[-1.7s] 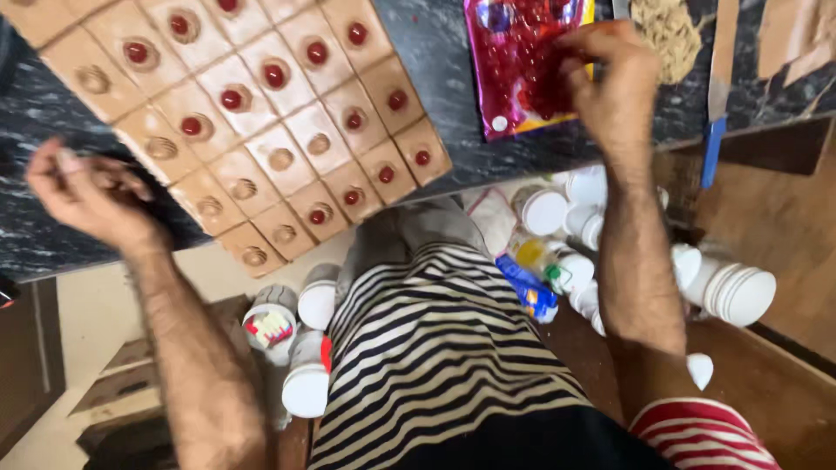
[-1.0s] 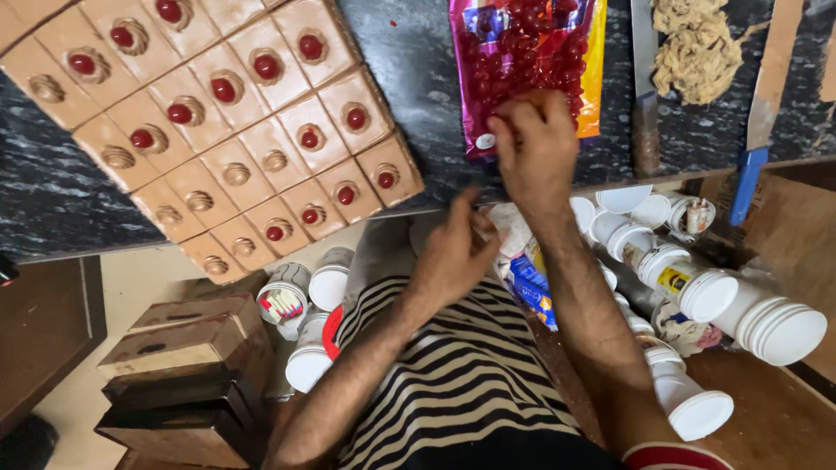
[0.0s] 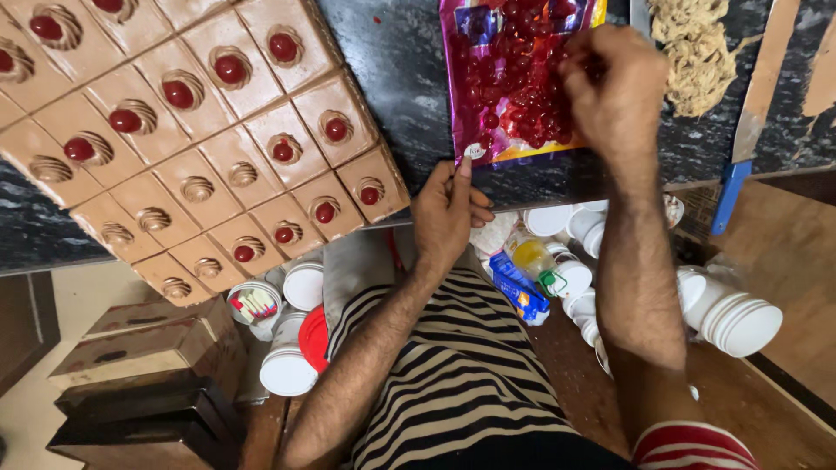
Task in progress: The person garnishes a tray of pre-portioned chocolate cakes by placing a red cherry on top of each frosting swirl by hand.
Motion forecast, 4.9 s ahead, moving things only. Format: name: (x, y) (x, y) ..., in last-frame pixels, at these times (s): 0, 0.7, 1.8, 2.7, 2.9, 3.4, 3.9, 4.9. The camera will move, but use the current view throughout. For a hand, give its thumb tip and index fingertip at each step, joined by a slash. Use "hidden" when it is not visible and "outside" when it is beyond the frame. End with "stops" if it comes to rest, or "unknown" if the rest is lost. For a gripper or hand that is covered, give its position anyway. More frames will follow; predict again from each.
right hand: (576, 57)/(571, 53) (608, 83)/(591, 64) (593, 67)/(601, 48) (509, 151)/(521, 127) (496, 148)/(505, 126) (495, 139)/(511, 129) (481, 130)/(483, 115) outside

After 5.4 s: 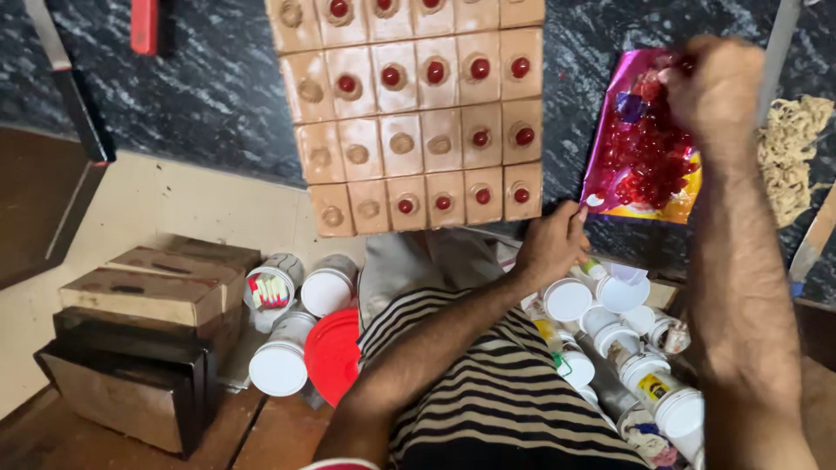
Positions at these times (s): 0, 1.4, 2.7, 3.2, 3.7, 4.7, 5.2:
red candied cherry: hidden (453, 140) hidden hidden (435, 151) stops
red candied cherry: hidden hidden (369, 133) (350, 155) stops
red candied cherry: hidden hidden hidden (357, 102) (334, 67) (320, 13) (320, 13)
left hand: (587, 213)/(585, 222) (630, 214)/(632, 208) (622, 193)/(626, 189) (624, 195)/(627, 191) (625, 200)/(628, 199) (609, 202)/(608, 205) (621, 210)/(618, 206)
right hand: (681, 72)/(682, 63) (449, 148)/(442, 127) (363, 141)/(364, 126) (347, 111)/(336, 102) (322, 70)/(312, 59) outside outside

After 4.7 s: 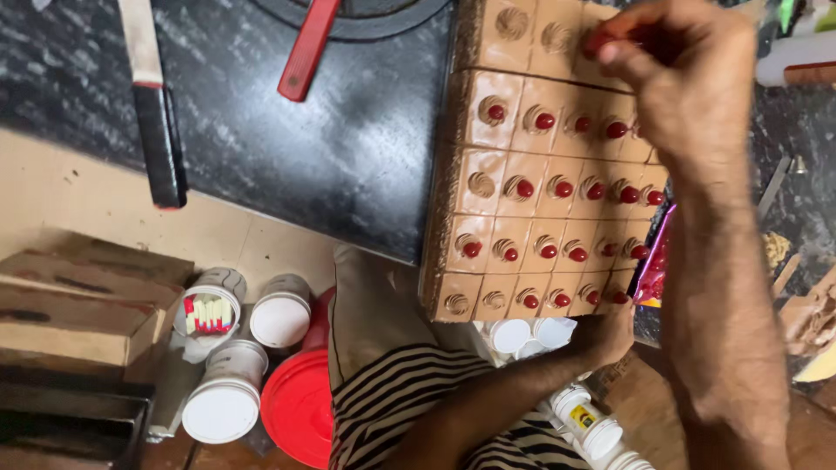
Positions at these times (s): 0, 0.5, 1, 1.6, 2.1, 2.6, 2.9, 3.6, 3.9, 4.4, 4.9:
red candied cherry: (596, 43) (572, 33) hidden hidden hidden hidden hidden hidden hidden hidden hidden
left hand: (634, 308)/(629, 309) (632, 311)/(626, 305) (610, 308)/(603, 312) (620, 317)/(608, 327) (625, 318)/(614, 330) stops
right hand: (616, 42)/(613, 31) (588, 34)/(590, 28) (746, 293)/(764, 291) (707, 264)/(721, 257) (731, 280)/(735, 276) (713, 275)/(714, 275) (727, 283)/(734, 278) (717, 257)/(721, 253) (708, 256)/(713, 250) (702, 249)/(706, 248) (732, 280)/(737, 277)

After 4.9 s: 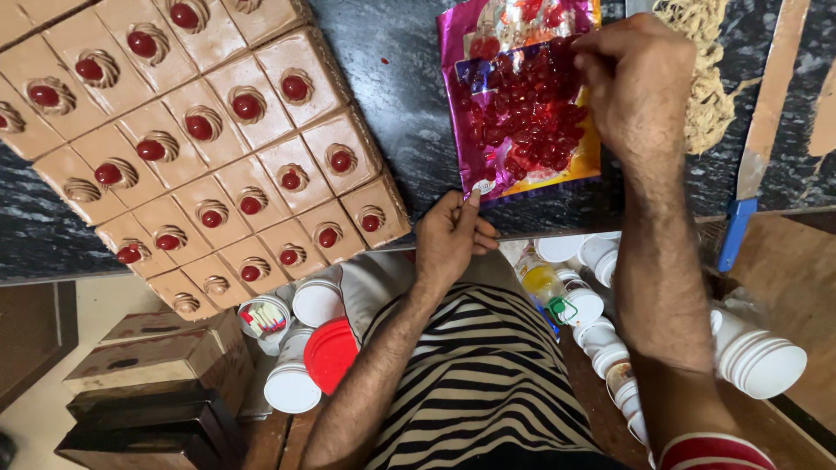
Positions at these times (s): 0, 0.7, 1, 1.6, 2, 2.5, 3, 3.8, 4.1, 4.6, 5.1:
right hand: (582, 58)/(582, 50) (601, 120)/(594, 110) (544, 186)/(543, 175) (554, 173)/(561, 155) (553, 175)/(559, 169) (504, 171)/(492, 149) (493, 159)/(493, 145) (560, 167)/(564, 159) (577, 150)/(576, 136) (576, 135)/(581, 123) (577, 112)/(573, 98)

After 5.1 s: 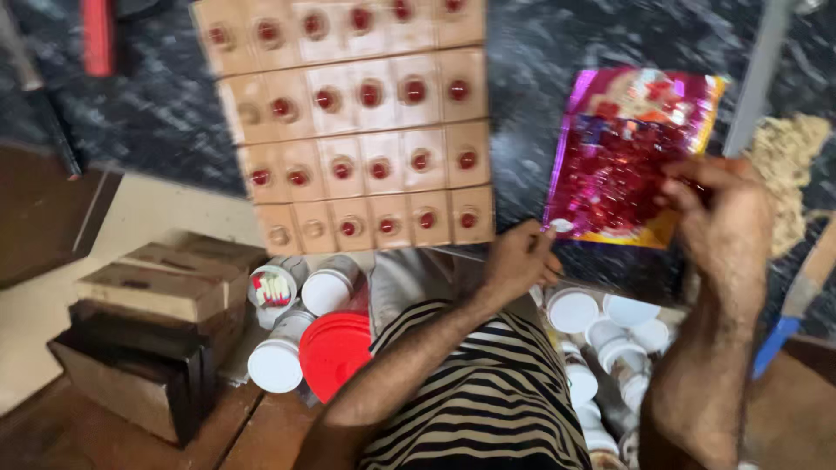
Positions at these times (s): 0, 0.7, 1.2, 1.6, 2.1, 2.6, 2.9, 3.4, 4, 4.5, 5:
left hand: (554, 232)/(552, 246) (562, 231)/(559, 245) (564, 222)/(561, 231) (562, 221)/(561, 226) (561, 221)/(561, 226) (563, 220)/(561, 225) (559, 223)/(559, 226) (572, 222)/(569, 229) (560, 227)/(559, 241) (567, 221)/(569, 234) (576, 230)/(574, 243)
right hand: (681, 177)/(682, 164) outside outside outside outside outside outside outside (664, 132)/(661, 121) (682, 90)/(651, 93) (689, 138)/(678, 114)

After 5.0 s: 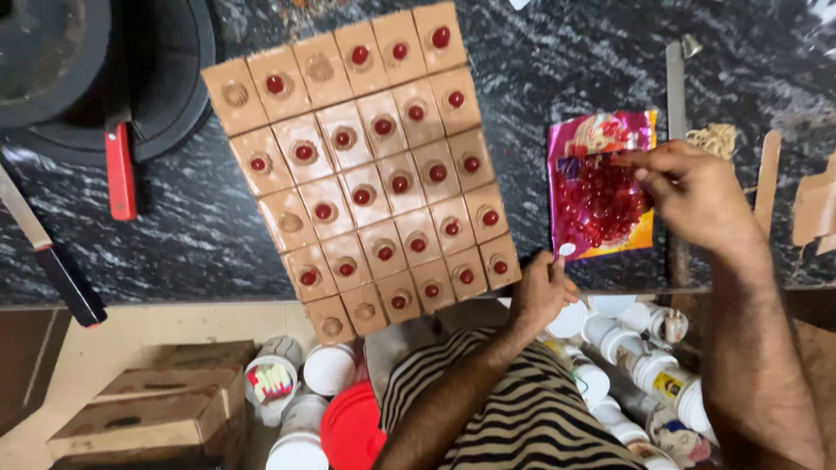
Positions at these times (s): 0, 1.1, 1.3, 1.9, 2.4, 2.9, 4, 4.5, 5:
red candied cherry: hidden hidden hidden hidden (303, 51) (330, 63) (428, 245) (350, 158) (277, 196)
left hand: (564, 259)/(564, 270) (555, 254)/(556, 272) (552, 254)/(554, 273) (547, 251)/(546, 263) (553, 253)/(554, 261) (558, 250)/(559, 260) (561, 245)/(561, 251) (565, 244)/(566, 249) (557, 248)/(557, 260)
right hand: (640, 177)/(626, 161) (620, 204)/(612, 191) (561, 123)/(555, 108) (309, 74)/(298, 63) (220, 83)/(205, 75) (220, 127)/(197, 123) (358, 280)/(355, 272) (290, 200)/(280, 198) (664, 218)/(666, 208)

